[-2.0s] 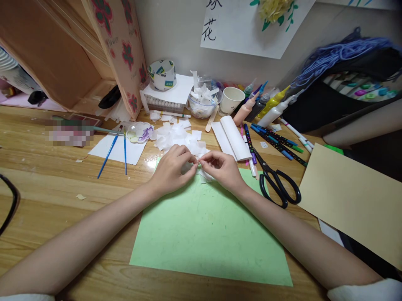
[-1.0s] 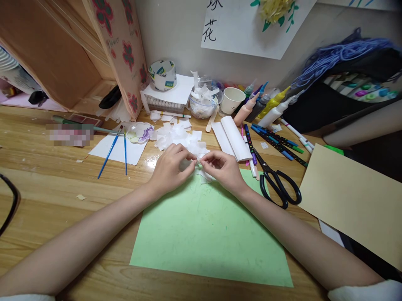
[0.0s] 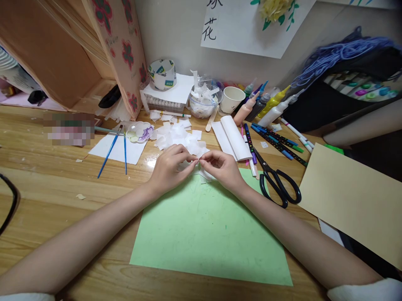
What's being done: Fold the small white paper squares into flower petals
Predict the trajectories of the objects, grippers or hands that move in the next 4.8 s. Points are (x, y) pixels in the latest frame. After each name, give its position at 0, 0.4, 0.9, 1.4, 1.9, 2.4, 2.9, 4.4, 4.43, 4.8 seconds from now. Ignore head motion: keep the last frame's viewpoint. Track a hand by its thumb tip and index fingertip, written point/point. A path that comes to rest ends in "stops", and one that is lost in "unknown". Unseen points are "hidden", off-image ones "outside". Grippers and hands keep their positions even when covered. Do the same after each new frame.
left hand: (197, 162)/(198, 161) (197, 162)/(198, 161) (197, 162)/(198, 161) (197, 162)/(198, 162) (197, 166)/(200, 162) (197, 164)/(199, 162) (195, 164)/(196, 165) (174, 147)/(173, 152) (172, 146)/(172, 151) (194, 159)/(193, 160)

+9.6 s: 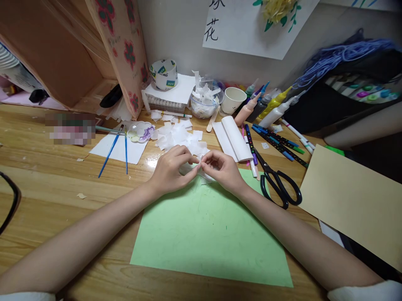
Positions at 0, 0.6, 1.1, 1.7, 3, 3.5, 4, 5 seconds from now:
left hand: (198, 167)/(198, 164) (196, 165)/(195, 165) (197, 164)/(197, 164) (197, 166)/(200, 163) (173, 146)/(173, 143) (199, 162)/(197, 162) stops

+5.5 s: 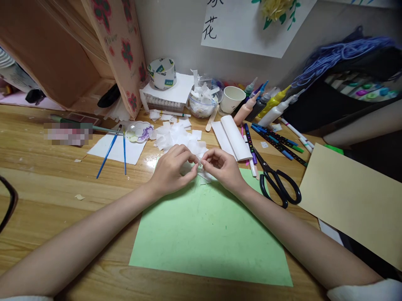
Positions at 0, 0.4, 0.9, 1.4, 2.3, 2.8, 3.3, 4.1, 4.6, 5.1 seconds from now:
right hand: (200, 162)/(203, 162) (200, 162)/(199, 160) (199, 162)/(196, 161) (199, 163)/(194, 161) (199, 164)/(195, 161) (198, 165)/(195, 161) (199, 164)/(195, 161) (199, 164)/(201, 165) (198, 165)/(201, 167) (201, 162)/(206, 164)

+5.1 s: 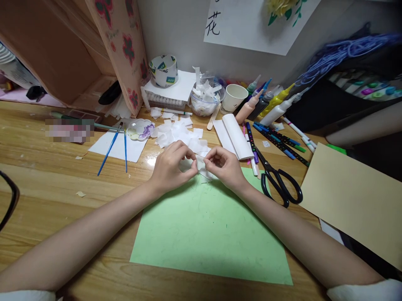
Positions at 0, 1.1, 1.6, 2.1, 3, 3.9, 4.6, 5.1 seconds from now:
small white paper square: (200, 160) (207, 154) (205, 150) hidden hidden hidden hidden hidden
small white paper square: hidden (208, 171) (206, 163) (199, 157) (200, 155) (202, 157) (202, 157) (200, 161)
left hand: (194, 161)/(193, 161) (206, 179)/(204, 171) (201, 165)/(199, 166) (196, 155)/(193, 159) (197, 157)/(193, 154) (197, 157)/(199, 157) (199, 158)/(197, 157) (200, 163)/(196, 163)
right hand: (202, 160)/(207, 162) (213, 149)/(217, 146) (211, 150)/(211, 147) (206, 155)/(204, 150) (204, 158)/(206, 157) (206, 156)/(205, 157) (204, 157)/(205, 158) (202, 161)/(202, 161)

